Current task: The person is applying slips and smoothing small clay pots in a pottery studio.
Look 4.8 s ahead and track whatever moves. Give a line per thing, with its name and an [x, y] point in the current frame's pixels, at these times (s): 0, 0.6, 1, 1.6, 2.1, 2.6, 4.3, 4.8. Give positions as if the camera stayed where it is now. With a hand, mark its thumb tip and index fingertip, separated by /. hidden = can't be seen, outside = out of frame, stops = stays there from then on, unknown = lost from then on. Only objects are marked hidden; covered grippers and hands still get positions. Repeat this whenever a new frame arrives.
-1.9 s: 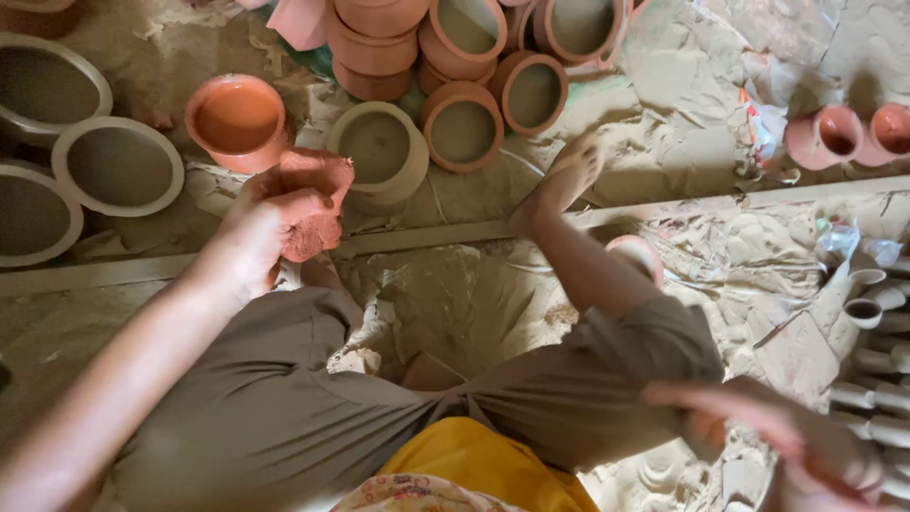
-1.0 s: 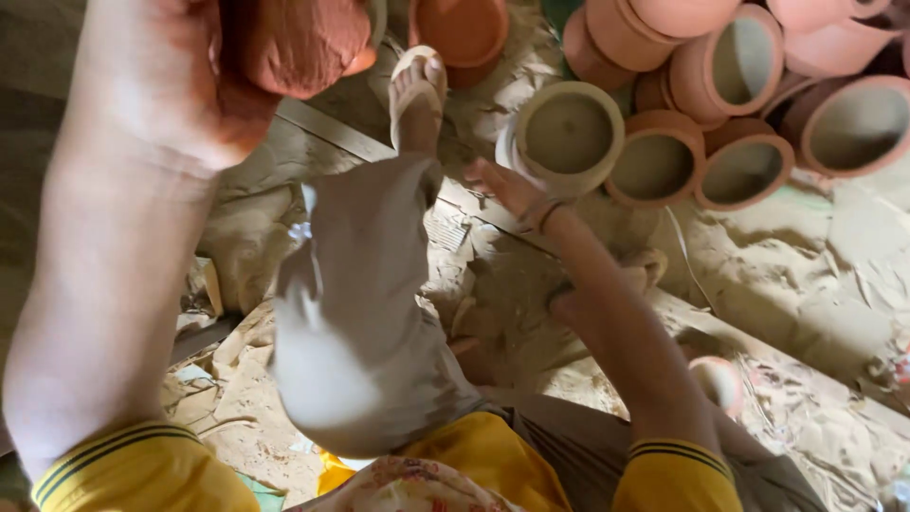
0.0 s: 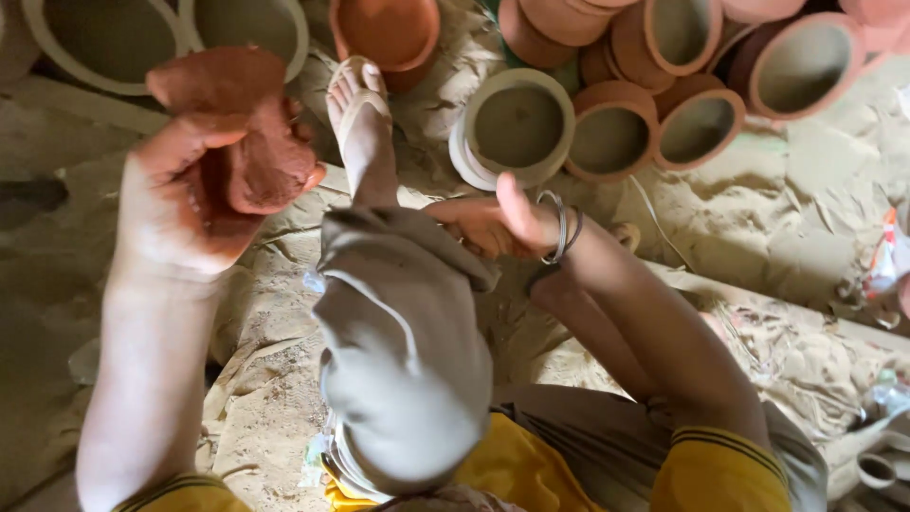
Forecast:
red slip-soaked cloth: [245, 125] [234, 166] [199, 138] outside [372, 40] [361, 55] hidden hidden
wide angular clay pot: [518, 127] [518, 127] [518, 127] [518, 127] [490, 156] [492, 161] [493, 197] [494, 197]
left hand: [224, 126]/[254, 93] [219, 160]/[234, 114] [183, 158]/[194, 129] outside [381, 71]/[367, 50] [377, 83]/[367, 70] unknown
right hand: [518, 162]/[414, 220] outside/[524, 451] outside [539, 250]/[546, 213] [461, 214]/[484, 207] [463, 215]/[485, 208] [474, 247]/[480, 245] [472, 247]/[479, 246]

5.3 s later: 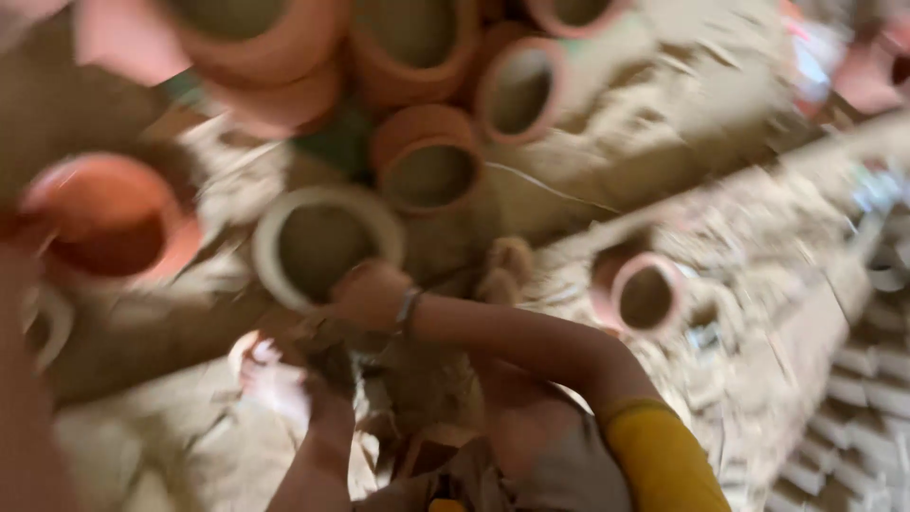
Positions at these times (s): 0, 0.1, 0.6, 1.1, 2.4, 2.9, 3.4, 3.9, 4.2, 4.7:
red slip-soaked cloth: hidden outside outside [207, 282] [266, 326] [289, 307] [303, 330] [204, 285] [220, 299] [199, 270]
wide angular clay pot: [328, 247] [302, 231] [194, 273] [185, 295] [309, 264] [294, 260] [261, 293] [191, 348] [260, 299] [273, 290]
left hand: [71, 193]/[30, 185] [49, 195]/[8, 191] [4, 222]/outside [223, 301]/[177, 257] [273, 343]/[275, 301] [295, 350]/[295, 304] [321, 351]/[308, 317] [228, 298]/[210, 268] [243, 318]/[220, 281] [233, 301]/[214, 268]
right hand: [350, 308]/[354, 301] [345, 292]/[336, 288] [327, 293]/[336, 283] [389, 197]/[361, 180] [469, 197]/[425, 183] [462, 192]/[415, 180] [445, 260]/[423, 207] [455, 217]/[369, 262] [425, 203]/[391, 209] [460, 206]/[413, 204]

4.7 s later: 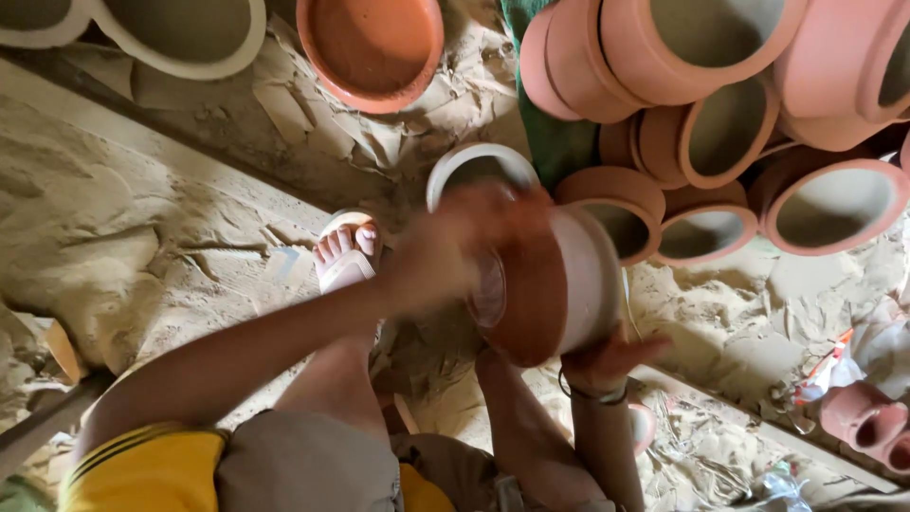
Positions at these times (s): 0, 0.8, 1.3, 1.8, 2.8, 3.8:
red slip-soaked cloth: [512, 213] [479, 208] [472, 211] [482, 194] [505, 235] [487, 212]
wide angular clay pot: [546, 282] [542, 275] [554, 282] [537, 282] [539, 277] [492, 303]
left hand: [496, 252]/[535, 230] [484, 223]/[508, 204] [490, 206]/[505, 193] [490, 219]/[517, 197] [492, 269]/[539, 245] [506, 238]/[515, 227]
right hand: [669, 336]/[593, 277] [653, 330]/[589, 272] [667, 379]/[609, 297] [647, 349]/[597, 291] [639, 313]/[582, 261] [608, 365]/[514, 321]

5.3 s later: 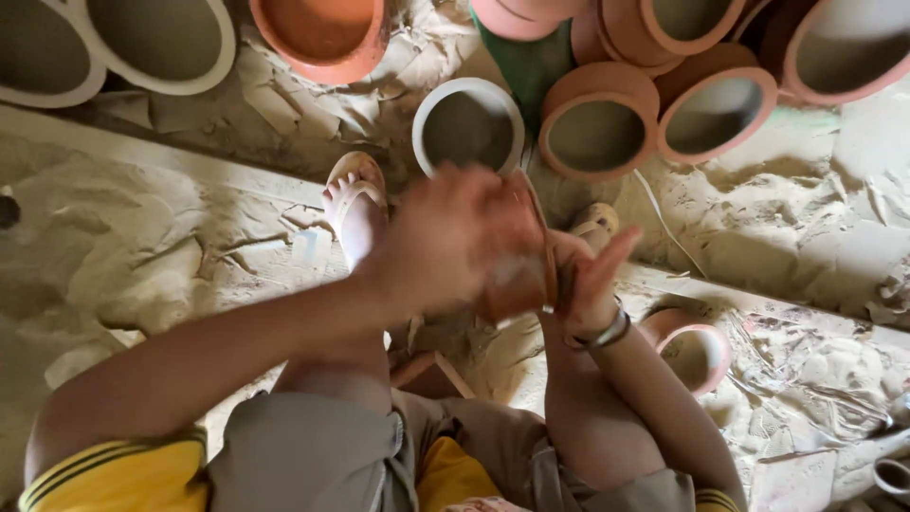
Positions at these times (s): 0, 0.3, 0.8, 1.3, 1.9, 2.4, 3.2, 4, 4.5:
red slip-soaked cloth: [505, 220] [498, 237] [517, 280] [528, 272] [527, 280] [520, 264] [471, 214] [513, 306] [472, 178]
wide angular clay pot: [509, 250] [502, 253] [504, 247] [506, 250] [501, 240] [512, 238] [508, 245] [511, 237] [491, 255]
left hand: [501, 246]/[521, 218] [493, 267]/[514, 234] [506, 295]/[517, 277] [517, 261]/[512, 256] [513, 299]/[532, 277] [513, 283]/[516, 273] [479, 246]/[491, 225] [503, 326]/[529, 305] [485, 208]/[500, 194]
right hand: [646, 239]/[525, 249] [620, 235]/[510, 237] [621, 243]/[517, 243] [619, 262]/[519, 254] [630, 232]/[509, 224] [643, 237]/[525, 239] [581, 309]/[529, 275] [627, 270]/[530, 251] [644, 291]/[531, 293]

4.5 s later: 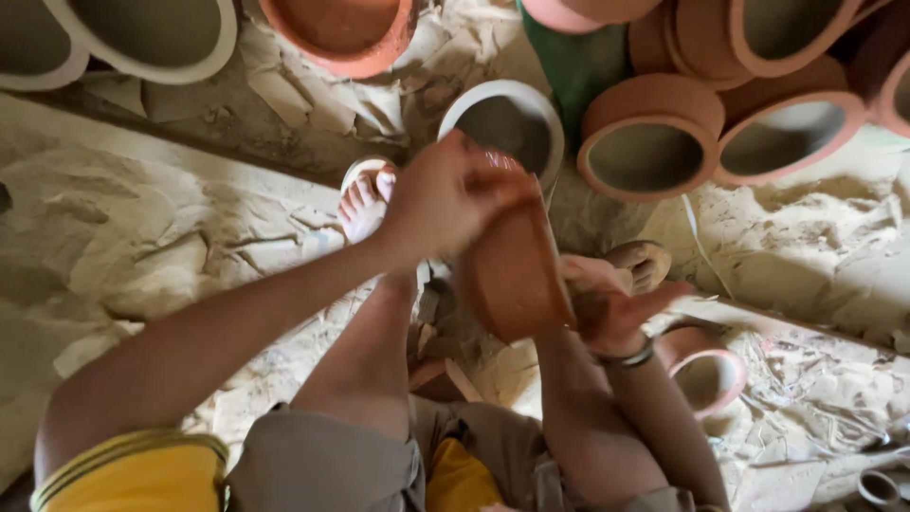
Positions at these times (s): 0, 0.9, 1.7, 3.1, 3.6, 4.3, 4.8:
red slip-soaked cloth: [498, 178] [552, 323] [374, 160] [503, 85] [442, 182] [490, 96] [564, 188]
wide angular clay pot: [512, 259] [514, 254] [529, 130] [498, 158] stops
left hand: [509, 210]/[525, 195] [535, 328]/[560, 307] [397, 165]/[403, 157] [512, 116]/[513, 90] [439, 210]/[458, 193] [496, 151]/[496, 126] [546, 215]/[568, 181]
right hand: [669, 307]/[547, 297] [692, 254]/[535, 251] [491, 205]/[501, 198] [585, 233]/[612, 187] [595, 230]/[628, 182] [571, 229]/[580, 182] [565, 231]/[600, 168]

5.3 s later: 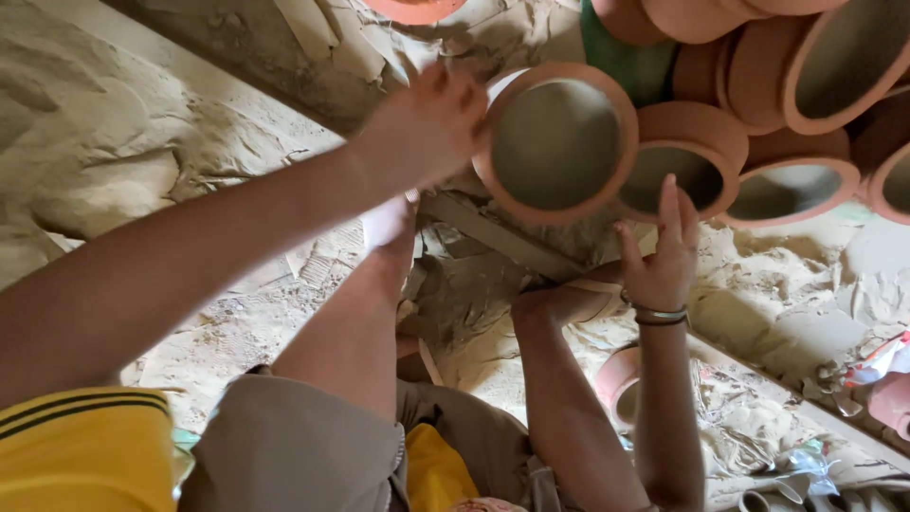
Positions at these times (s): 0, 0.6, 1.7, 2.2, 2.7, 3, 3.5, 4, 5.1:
red slip-soaked cloth: [466, 111] [469, 102] [417, 110] [417, 107] [415, 108] [339, 51] [293, 14] [343, 169] [455, 182]
wide angular clay pot: [556, 142] [566, 157] [878, 202] [905, 198] outside [866, 159] [877, 162] [877, 162] hidden
grey clay pot: outside outside outside outside outside outside outside [345, 80] [564, 281]
left hand: [443, 147]/[476, 131] [470, 121]/[487, 85] [416, 128]/[426, 89] [416, 128]/[428, 90] [400, 119]/[416, 64] [349, 91]/[359, 33] [290, 34]/[281, 12] [334, 187]/[362, 179] [424, 217]/[477, 174]
right hand: [622, 225]/[671, 177] [543, 219]/[514, 140] [794, 223]/outside [887, 187]/outside [898, 216]/outside [851, 218]/[860, 204] [551, 234]/[586, 172] [547, 243]/[575, 176] [607, 265]/[567, 251]

